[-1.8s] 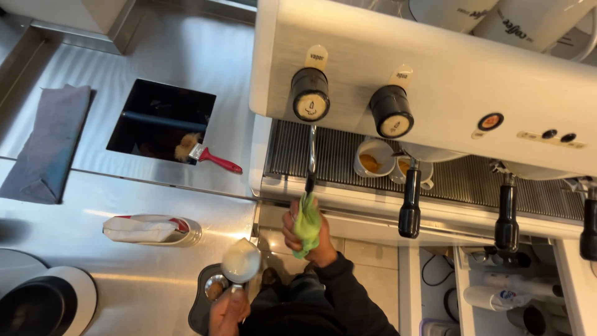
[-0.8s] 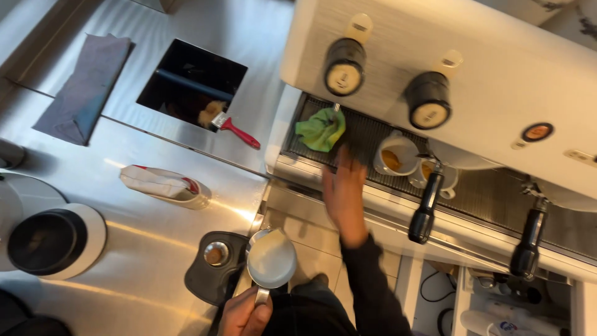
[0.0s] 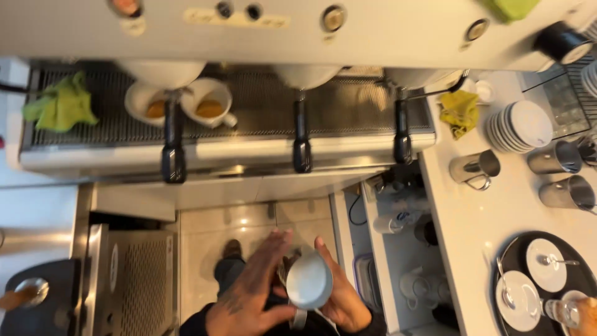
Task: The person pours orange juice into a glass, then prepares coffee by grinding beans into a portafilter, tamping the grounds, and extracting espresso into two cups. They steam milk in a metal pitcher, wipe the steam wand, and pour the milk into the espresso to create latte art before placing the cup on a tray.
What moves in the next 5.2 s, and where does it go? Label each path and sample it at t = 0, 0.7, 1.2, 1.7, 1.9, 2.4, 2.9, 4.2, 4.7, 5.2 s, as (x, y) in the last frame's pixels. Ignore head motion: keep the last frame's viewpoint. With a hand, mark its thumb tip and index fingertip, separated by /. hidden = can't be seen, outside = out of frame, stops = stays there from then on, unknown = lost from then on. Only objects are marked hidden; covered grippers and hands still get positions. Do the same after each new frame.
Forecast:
metal milk pitcher: (307, 279) (421, 228) (468, 183) (458, 175) (458, 175) (457, 177) (423, 180) (292, 172) (286, 175) (279, 178)
left hand: (293, 311)/(286, 241) (427, 253)/(427, 197) (479, 203)/(469, 159) (454, 195)/(448, 160) (459, 196)/(446, 154) (326, 230)/(325, 230) (261, 189)/(255, 184) (171, 72)/(157, 19) (129, 88)/(131, 70) (146, 112)/(154, 86)
right hand: (325, 239)/(298, 255) (470, 183)/(514, 183) (507, 155)/(547, 151) (482, 190)/(480, 194) (472, 188)/(470, 194) (467, 193)/(455, 199) (458, 199)/(435, 187) (320, 181)/(307, 193) (313, 185)/(303, 197) (305, 188)/(296, 197)

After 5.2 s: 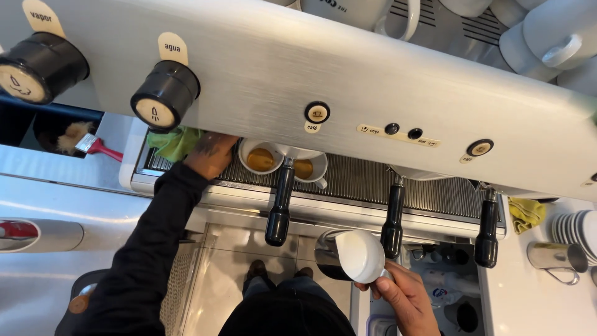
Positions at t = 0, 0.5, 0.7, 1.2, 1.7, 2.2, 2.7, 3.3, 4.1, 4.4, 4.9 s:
metal milk pitcher: (352, 256) (346, 258) (345, 256) (349, 262) (348, 259) (346, 260) (345, 260) (329, 249) (337, 258) (339, 256) (345, 257)
white coffee cup: (260, 155) (258, 156) (258, 158) (259, 162) (259, 161) (257, 159) (256, 159) (190, 219) (227, 271) (239, 274) (253, 276)
left hand: (227, 150)/(242, 130) (231, 159)/(239, 129) (233, 163)/(235, 138) (231, 162)/(234, 172) (228, 162)/(232, 176) (225, 160)/(229, 176) (225, 161)/(229, 176) (153, 246)/(175, 252) (178, 283)/(195, 294) (186, 283)/(211, 289) (201, 282)/(220, 292)
right hand: (381, 277)/(364, 279) (374, 279)/(357, 284) (373, 276)/(356, 280) (379, 280)/(363, 286) (377, 279)/(360, 282) (375, 278)/(359, 284) (374, 278)/(357, 282) (360, 263)/(345, 266) (368, 272)/(352, 275) (369, 271)/(353, 276) (376, 274)/(362, 277)

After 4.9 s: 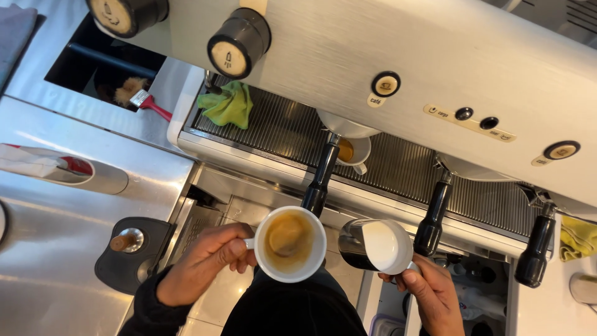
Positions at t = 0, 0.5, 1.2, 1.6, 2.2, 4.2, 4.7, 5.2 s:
metal milk pitcher: (376, 246) (433, 274) (451, 274) (447, 312) (463, 323) hidden hidden outside
white coffee cup: (290, 244) (335, 246) (360, 249) (359, 246) (368, 255) (391, 274) (385, 270) (381, 271)
left hand: (239, 241)/(252, 255) (297, 268)/(299, 271) (343, 288)/(332, 281) (338, 277)/(331, 279) (350, 295)/(337, 284) (363, 312)/(349, 302) (360, 315)/(346, 295) (355, 310)/(347, 300)
right hand: (408, 269)/(390, 270) (484, 303)/(479, 284) (501, 310)/(523, 287) outside/(520, 324) outside unknown

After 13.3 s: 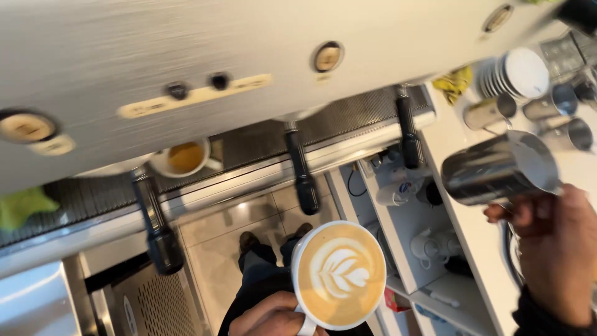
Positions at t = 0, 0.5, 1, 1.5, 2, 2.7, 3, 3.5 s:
metal milk pitcher: (502, 169) (497, 173) (478, 167) stops
white coffee cup: hidden hidden (499, 270) (557, 277) outside (570, 285) (562, 273) (555, 259)
right hand: (576, 194)/(540, 222) (517, 194)/(494, 200) (489, 183)/(475, 189) (596, 291)/outside outside (562, 298)/outside (556, 284)/outside (548, 270)/(588, 264)

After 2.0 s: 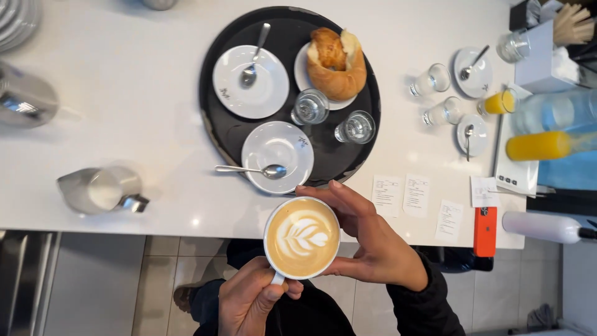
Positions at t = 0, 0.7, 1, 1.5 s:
white coffee cup: (301, 238) (314, 178) (306, 160) (292, 148)
left hand: (277, 284)/(289, 279) (291, 203)/(299, 205) (283, 184)/(286, 185) (269, 170)/(276, 174)
right hand: (318, 275)/(332, 181) (317, 205)/(340, 145) (307, 186)/(333, 128) (293, 173)/(315, 119)

